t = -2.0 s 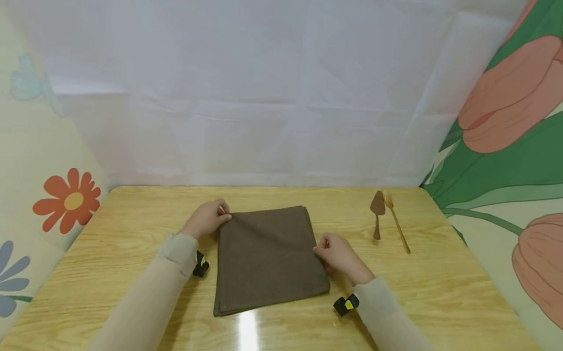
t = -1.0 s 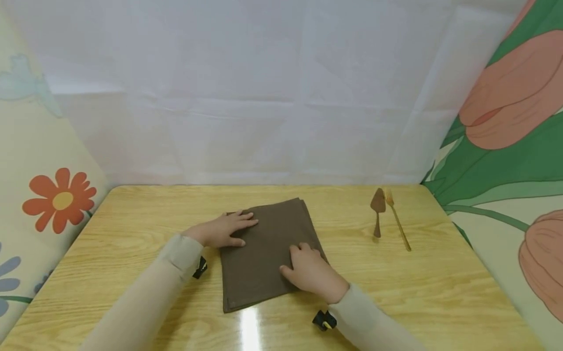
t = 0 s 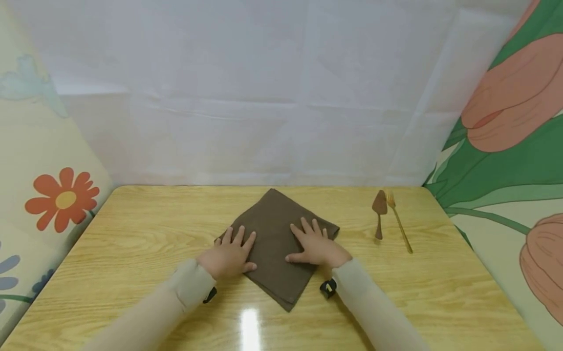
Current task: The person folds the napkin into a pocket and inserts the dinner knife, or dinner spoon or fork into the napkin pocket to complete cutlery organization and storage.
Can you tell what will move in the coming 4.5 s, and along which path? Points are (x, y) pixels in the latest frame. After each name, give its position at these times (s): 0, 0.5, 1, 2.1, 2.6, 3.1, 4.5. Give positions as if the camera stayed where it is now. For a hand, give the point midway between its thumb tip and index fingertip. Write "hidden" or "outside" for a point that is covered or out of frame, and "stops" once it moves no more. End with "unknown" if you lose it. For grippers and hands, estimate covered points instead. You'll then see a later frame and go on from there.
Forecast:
brown cloth napkin: (276, 244) (277, 246) (276, 245) (275, 234) (274, 234) (274, 234) (275, 226)
left hand: (238, 249) (239, 258) (238, 240) (238, 254) (232, 255) (224, 273) (225, 243)
right hand: (271, 239) (271, 235) (272, 250) (273, 242) (277, 244) (298, 261) (302, 247)

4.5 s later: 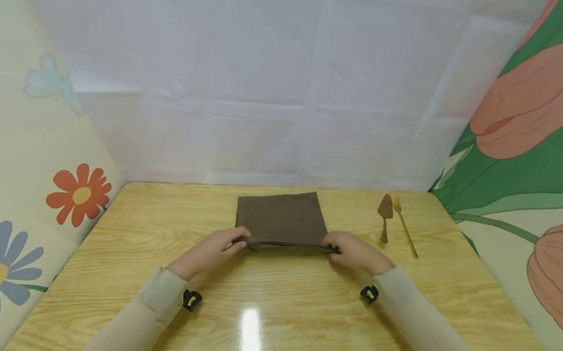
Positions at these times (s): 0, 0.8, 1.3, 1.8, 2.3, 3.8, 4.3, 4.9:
left hand: (232, 241) (220, 243) (220, 236) (217, 227) (221, 221) (227, 228) (225, 232) (223, 226)
right hand: (307, 248) (308, 238) (308, 229) (302, 223) (302, 222) (295, 229) (290, 237) (293, 228)

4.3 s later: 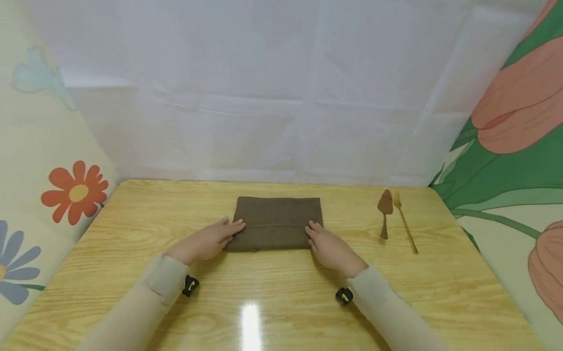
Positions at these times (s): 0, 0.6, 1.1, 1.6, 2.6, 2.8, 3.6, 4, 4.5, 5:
brown cloth napkin: (277, 223) (276, 224) (277, 224) (277, 224) (276, 228) (276, 229) (278, 232) (278, 234) (278, 240) (277, 239)
left hand: (223, 229) (222, 223) (221, 217) (220, 216) (222, 220) (224, 225) (225, 224) (221, 225) (217, 244) (217, 245)
right hand: (289, 234) (292, 225) (299, 216) (300, 222) (300, 218) (298, 222) (299, 222) (300, 227) (305, 237) (299, 239)

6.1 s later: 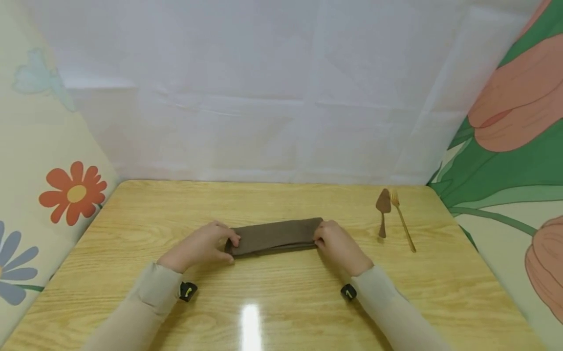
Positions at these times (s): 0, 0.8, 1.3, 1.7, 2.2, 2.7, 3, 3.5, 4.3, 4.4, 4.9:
left hand: (220, 252) (227, 245) (225, 238) (225, 246) (227, 240) (227, 250) (227, 251) stops
right hand: (296, 241) (246, 245) (245, 241) (246, 239) (244, 240) (245, 236) (243, 246) (241, 250) (241, 256) stops

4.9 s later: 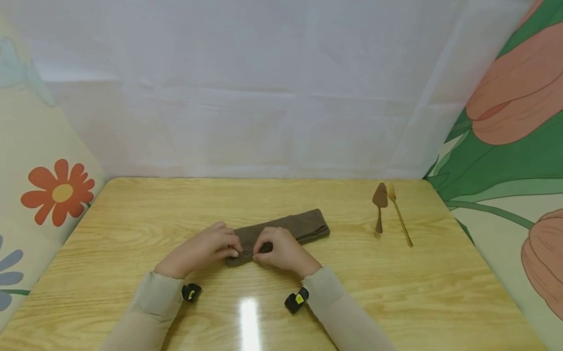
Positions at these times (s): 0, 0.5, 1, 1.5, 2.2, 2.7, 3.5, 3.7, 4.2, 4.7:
left hand: (223, 253) (224, 253) (221, 255) (225, 249) (226, 257) (223, 260) (219, 246) (218, 245) (219, 243) (216, 241)
right hand: (236, 255) (235, 256) (235, 256) (235, 254) (234, 254) (235, 255) (233, 250) (234, 250) (240, 244) (290, 233)

